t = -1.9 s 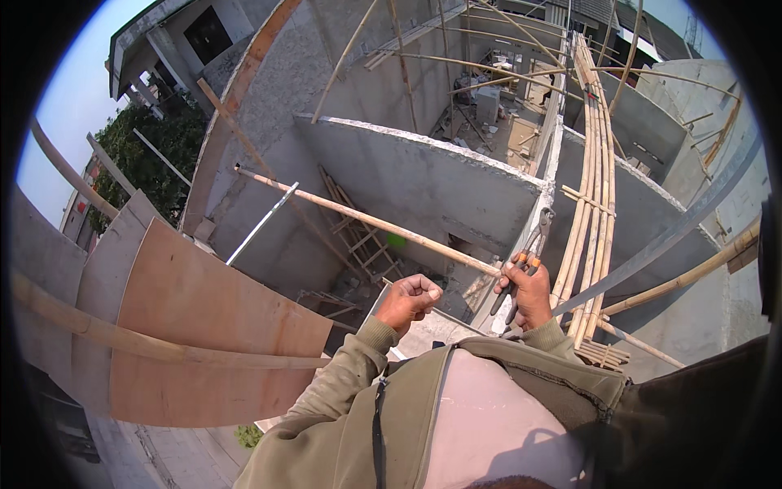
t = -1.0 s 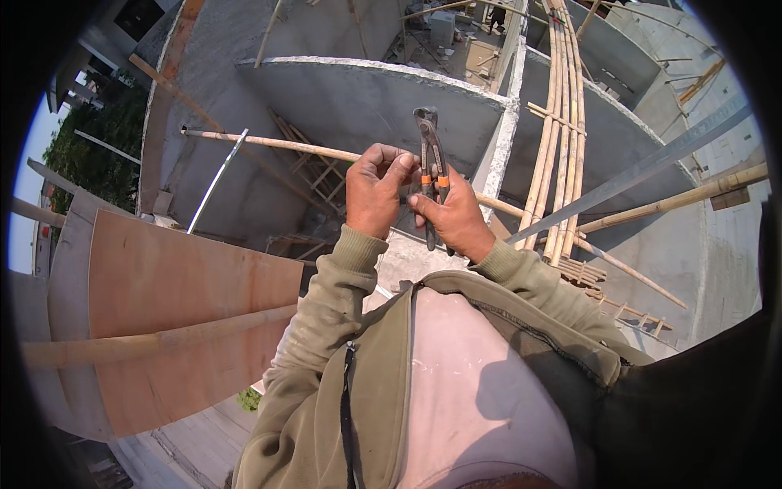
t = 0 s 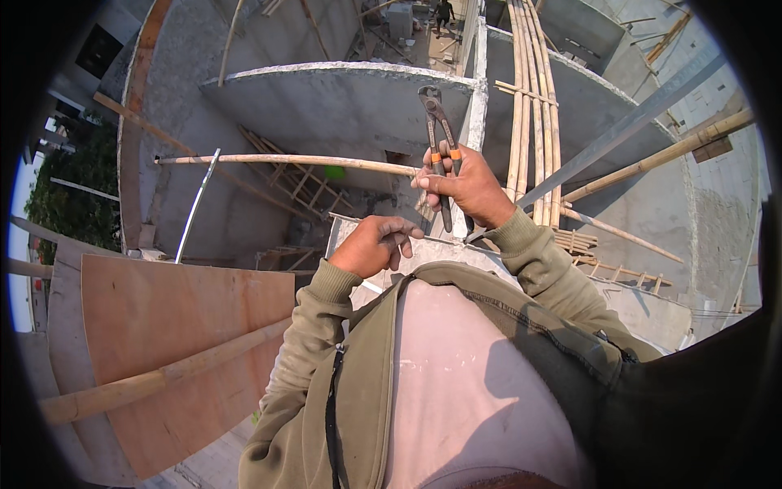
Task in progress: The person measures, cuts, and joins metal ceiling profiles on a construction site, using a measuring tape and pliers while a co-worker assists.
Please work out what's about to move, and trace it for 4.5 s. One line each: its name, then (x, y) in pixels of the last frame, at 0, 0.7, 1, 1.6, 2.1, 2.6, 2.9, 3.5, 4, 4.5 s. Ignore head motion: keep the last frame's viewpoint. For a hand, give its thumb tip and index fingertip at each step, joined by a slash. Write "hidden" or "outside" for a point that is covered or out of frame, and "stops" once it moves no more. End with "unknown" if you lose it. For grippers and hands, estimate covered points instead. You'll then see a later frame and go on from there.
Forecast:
pincer pliers with orange-banded handles: (442, 149) (458, 134) (492, 110) (537, 142) (511, 163) (512, 161) (505, 161) (470, 189) (458, 208) (447, 212)
left hand: (402, 239)/(419, 236) (405, 211)/(425, 214) (378, 187)/(415, 205) (416, 242)/(421, 227) (370, 168)/(380, 153) (387, 199)/(393, 210) (396, 210)/(390, 228) (395, 209)/(384, 218) (392, 187)/(404, 192) (409, 187)/(413, 194)
right hand: (423, 178)/(429, 161) (433, 152)/(441, 140) (465, 123)/(471, 112) (506, 139)/(513, 131) (482, 169)/(488, 158) (483, 167)/(488, 157) (477, 171)/(485, 160) (466, 204)/(465, 179) (452, 219)/(451, 214) (465, 230)/(462, 210)

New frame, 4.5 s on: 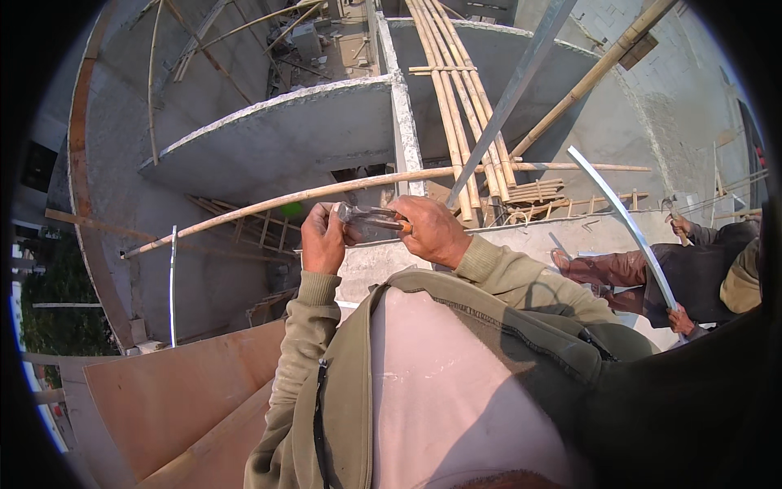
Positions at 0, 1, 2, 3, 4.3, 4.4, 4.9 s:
pincer pliers with orange-banded handles: (381, 219) (342, 247) (356, 289) (513, 226) (514, 171) (515, 180) (502, 239)
left hand: (340, 208)/(347, 213) (321, 225)/(324, 211) (299, 266)/(303, 269) (698, 401)/(715, 362) (408, 264)/(413, 255) (417, 320)/(418, 310) (538, 370)/(538, 367)
right hand: (405, 228)/(394, 211) (362, 264)/(365, 256) (354, 314)/(365, 307) (528, 236)/(530, 236) (538, 182)/(536, 183) (546, 192)/(539, 187) (531, 245)/(527, 238)

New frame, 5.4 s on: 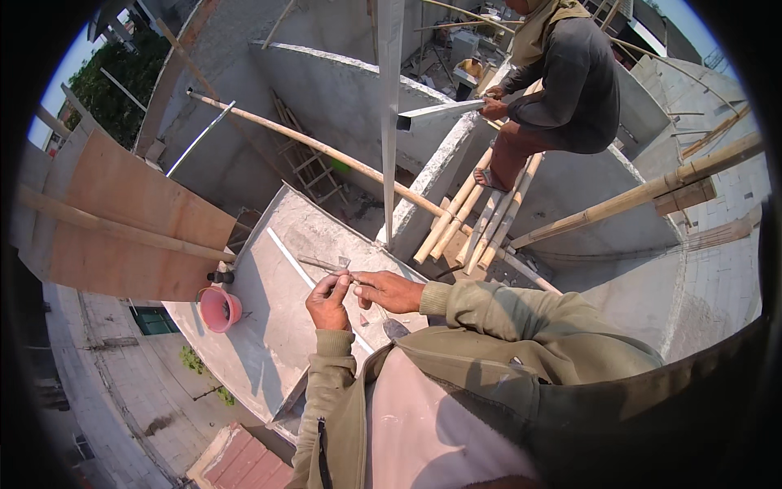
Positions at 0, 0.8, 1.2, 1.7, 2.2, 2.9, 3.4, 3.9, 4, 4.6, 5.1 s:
pincer pliers with orange-banded handles: (404, 288) (376, 282) stops
short square metal ceiling profile: (442, 110) (450, 140) (447, 134) (437, 135) (434, 139) (439, 136) (429, 138) (427, 138) (428, 137) (438, 130) (435, 127)
left hand: (345, 277)/(344, 273) (410, 186)/(365, 143) (387, 180)/(359, 144) (388, 173)/(360, 155) (386, 162)/(360, 147) (386, 162)/(361, 148) (384, 165)/(358, 149) (383, 159)/(357, 148) (383, 158)/(358, 148) (380, 157)/(356, 148) (384, 155)/(363, 147)
right hand: (357, 288)/(349, 282) (430, 142)/(413, 164) (396, 155)/(396, 164) (395, 159)/(391, 168) (389, 152)/(383, 159) (389, 151)/(385, 162) (391, 148)/(391, 155) (387, 149)/(385, 157) (388, 150)/(384, 157) (385, 153)/(381, 161) (403, 159)/(395, 168)

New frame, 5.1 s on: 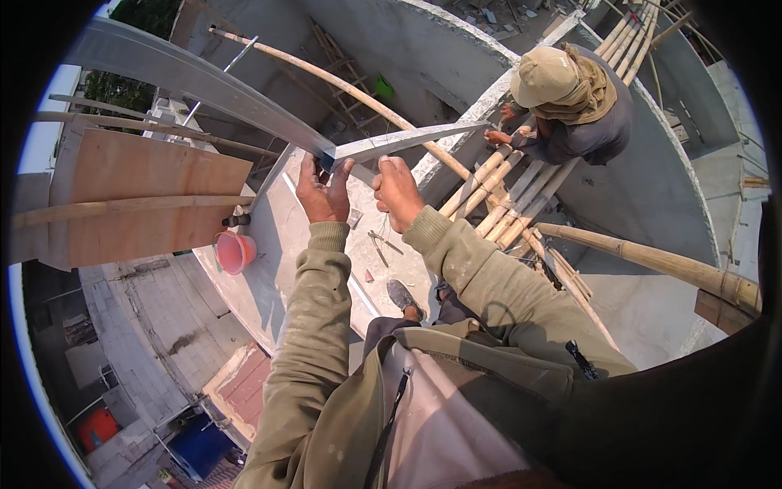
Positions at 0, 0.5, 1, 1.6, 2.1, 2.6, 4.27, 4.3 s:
short square metal ceiling profile: (406, 138) (385, 149) (367, 154) (387, 143) (407, 142) (408, 143) (402, 148) (402, 148)
thin tie wire: (382, 226) hidden hidden (339, 169) (353, 162) (350, 164) stops
left hand: (351, 160)/(326, 147) (355, 161)/(324, 147) (349, 157)/(317, 142) (349, 154)/(321, 150) (347, 154)/(325, 150) (332, 154)/(313, 151) (341, 155)/(316, 150) (341, 155)/(317, 150)
right hand: (383, 156)/(376, 165) (378, 124)/(369, 116) (334, 128)/(321, 117) (362, 155)/(354, 156) (354, 161)/(353, 157) (349, 170)/(351, 167) (348, 165)/(342, 170) (349, 166)/(342, 169)

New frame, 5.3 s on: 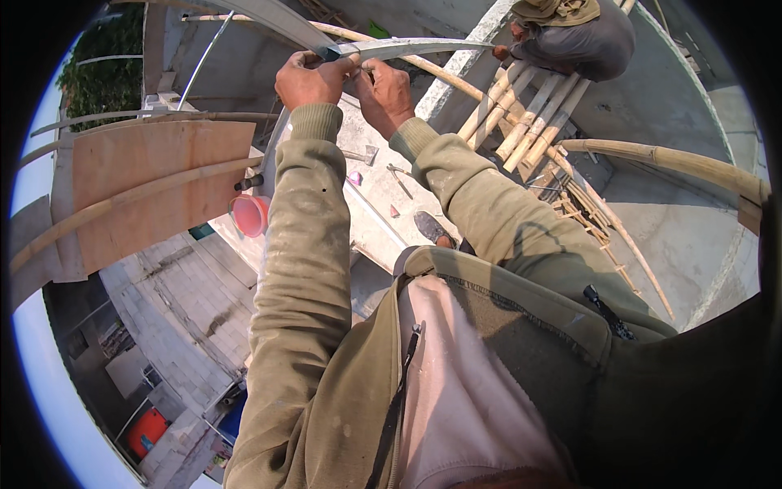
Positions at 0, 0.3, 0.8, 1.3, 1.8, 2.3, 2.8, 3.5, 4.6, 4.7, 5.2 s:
short square metal ceiling profile: (409, 45) (415, 45) (410, 47) (411, 43) (409, 46) (408, 49) (412, 53) (410, 59) (411, 60) (404, 61) (410, 58)
left hand: (350, 58)/(323, 59) (353, 57)/(326, 56) (358, 58)/(334, 54) (351, 58)/(327, 55) (360, 61)/(331, 57) (360, 64)/(331, 47) (361, 74)/(331, 56) (361, 83)/(331, 65) (362, 82)/(332, 65) (357, 84)/(327, 69) (365, 81)/(333, 64)
right hand: (356, 72)/(361, 74) (361, 67)/(351, 73) (503, 179)/(495, 184) (520, 206)/(517, 209) (522, 193)/(521, 197) (530, 197)/(527, 198) (524, 195)/(525, 200) (524, 199)/(523, 205) (524, 194)/(521, 199) stops

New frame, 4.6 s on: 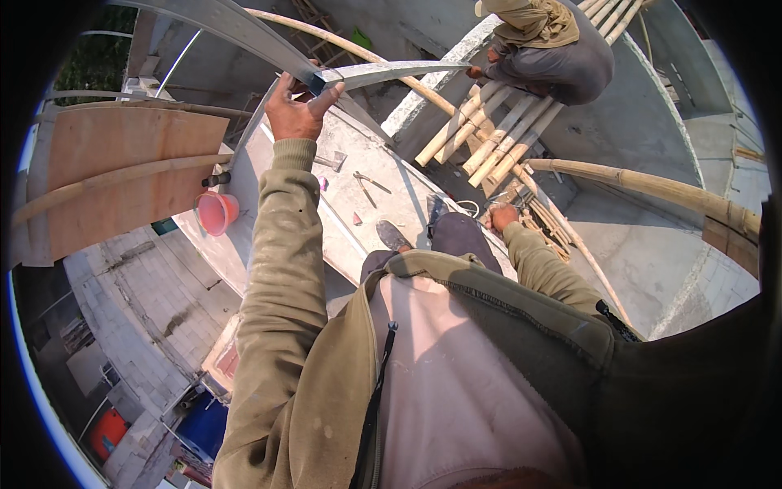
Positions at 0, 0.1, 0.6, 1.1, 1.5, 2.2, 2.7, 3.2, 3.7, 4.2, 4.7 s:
short square metal ceiling profile: (393, 70) (387, 71) (393, 68) (396, 68) (401, 66) (397, 65) (397, 64) (412, 61) (413, 58) (405, 60) (397, 62)
left hand: (344, 87)/(317, 68) (338, 89)/(311, 70) (347, 86)/(318, 67) (353, 84)/(327, 64) (354, 82)/(329, 62) (351, 84)/(325, 64) (353, 83)/(327, 61) (371, 76)/(346, 53) (372, 73)/(347, 51) unknown

